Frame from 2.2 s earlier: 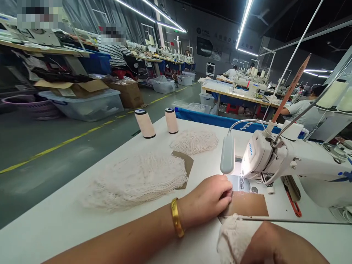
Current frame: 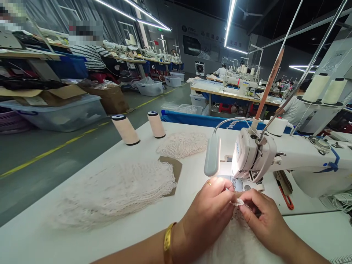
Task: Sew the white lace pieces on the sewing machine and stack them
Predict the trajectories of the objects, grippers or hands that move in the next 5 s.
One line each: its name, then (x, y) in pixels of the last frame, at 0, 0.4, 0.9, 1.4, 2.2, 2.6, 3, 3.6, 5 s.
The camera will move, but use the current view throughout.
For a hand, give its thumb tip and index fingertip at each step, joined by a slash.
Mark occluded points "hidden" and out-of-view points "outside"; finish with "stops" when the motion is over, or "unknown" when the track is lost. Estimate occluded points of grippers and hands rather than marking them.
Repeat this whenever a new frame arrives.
white lace piece: (238, 236) (240, 238) (250, 239) (242, 230) (240, 214) (239, 204) (238, 200) (240, 191) (239, 192)
left hand: (229, 198)/(234, 207) (236, 207)/(236, 216) (230, 205)/(229, 209) (232, 202)/(228, 213) (233, 205)/(234, 203) (232, 202)/(233, 202) (226, 200)/(235, 201) (231, 200)/(234, 207) (230, 192)/(232, 199)
right hand: (242, 207)/(239, 208) (244, 212)/(244, 216) (241, 200)/(243, 204) (243, 203)/(238, 204) (244, 196)/(235, 197) (245, 194)/(235, 191) (238, 216)/(239, 214) (239, 212)/(240, 215) (241, 203)/(235, 195)

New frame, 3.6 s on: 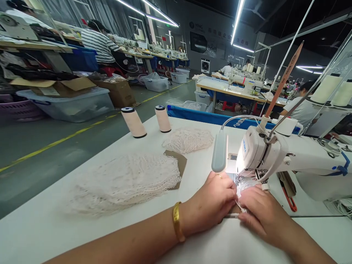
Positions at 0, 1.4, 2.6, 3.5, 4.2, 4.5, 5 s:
white lace piece: (243, 189) (242, 190) (231, 172) (234, 185) (236, 186) (236, 186) (233, 185)
left hand: (234, 198)/(236, 204) (233, 190)/(235, 197) (232, 200)/(228, 207) (233, 193)/(231, 199) (234, 196)/(233, 203) (233, 197)/(229, 206) (229, 201)/(228, 215)
right hand: (242, 210)/(243, 212) (243, 201)/(238, 193) (246, 199)/(236, 195) (248, 201)/(235, 197) (249, 198)/(238, 200) (249, 198)/(238, 199) (249, 203)/(237, 204)

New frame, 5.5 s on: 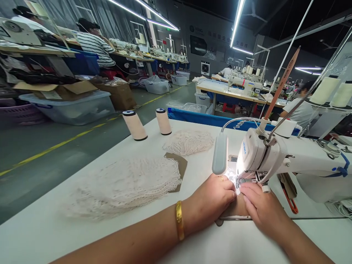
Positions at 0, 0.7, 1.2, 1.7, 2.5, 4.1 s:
white lace piece: (233, 180) (233, 173) (210, 153) (202, 149) (192, 142) (195, 143)
left hand: (233, 194)/(231, 203) (232, 184)/(229, 193) (223, 147)/(221, 144) unknown
right hand: (249, 197)/(238, 192) (248, 193)/(239, 182) (247, 195)/(240, 188) (249, 195)/(240, 190) (248, 196)/(240, 192) unknown

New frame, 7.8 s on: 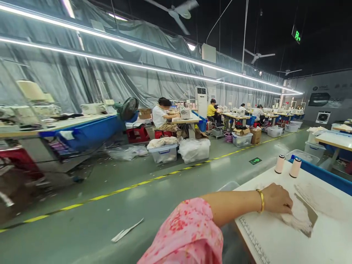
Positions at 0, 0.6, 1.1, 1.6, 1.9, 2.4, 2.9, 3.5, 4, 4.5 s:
white lace piece: (294, 213) hidden hidden outside outside outside outside outside outside outside
left hand: (294, 216)/(287, 213) outside/(348, 252) unknown

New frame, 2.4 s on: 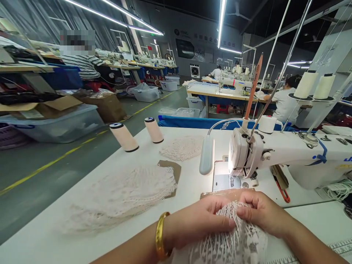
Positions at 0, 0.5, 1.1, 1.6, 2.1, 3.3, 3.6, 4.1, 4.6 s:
white lace piece: (234, 233) (235, 231) (236, 233) (235, 235) (236, 233) (235, 218) (234, 215) (234, 208) (232, 193)
left hand: (245, 226)/(248, 225) (238, 206)/(242, 215) (238, 204)/(233, 209) (242, 205)/(237, 205) (227, 198)/(223, 206) (229, 199)/(234, 200) (229, 197)/(232, 201) (230, 218)/(227, 208) (223, 193)/(224, 199)
right hand: (235, 210)/(247, 218) (234, 205)/(235, 202) (237, 201)/(237, 207) (236, 200)/(236, 207) (236, 197)/(236, 202) (244, 191)/(234, 192) (244, 190)/(234, 190) (240, 201)/(236, 197) (240, 194)/(237, 200)

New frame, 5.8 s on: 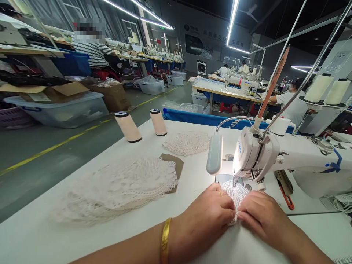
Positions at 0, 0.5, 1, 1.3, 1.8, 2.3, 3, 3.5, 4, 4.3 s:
white lace piece: (235, 195) (235, 188) (239, 186) (237, 185) (234, 185) (234, 181) (231, 173) (229, 212) (237, 213) (236, 208)
left hand: (235, 214)/(234, 226) (229, 203)/(231, 215) (237, 189)/(230, 203) (236, 202)/(230, 213) (230, 204)/(230, 212) (229, 201)/(235, 206) (230, 186)/(231, 193) (227, 193)/(224, 203) (231, 205)/(230, 213) (230, 199)/(229, 205)
right hand: (239, 212)/(245, 221) (240, 203)/(244, 213) (241, 196)/(237, 193) (246, 202)/(239, 211) (248, 204)/(236, 207) (250, 202)/(236, 201) (249, 195)/(236, 186) (244, 206)/(232, 210) (249, 206)/(237, 209) (250, 201)/(236, 201)

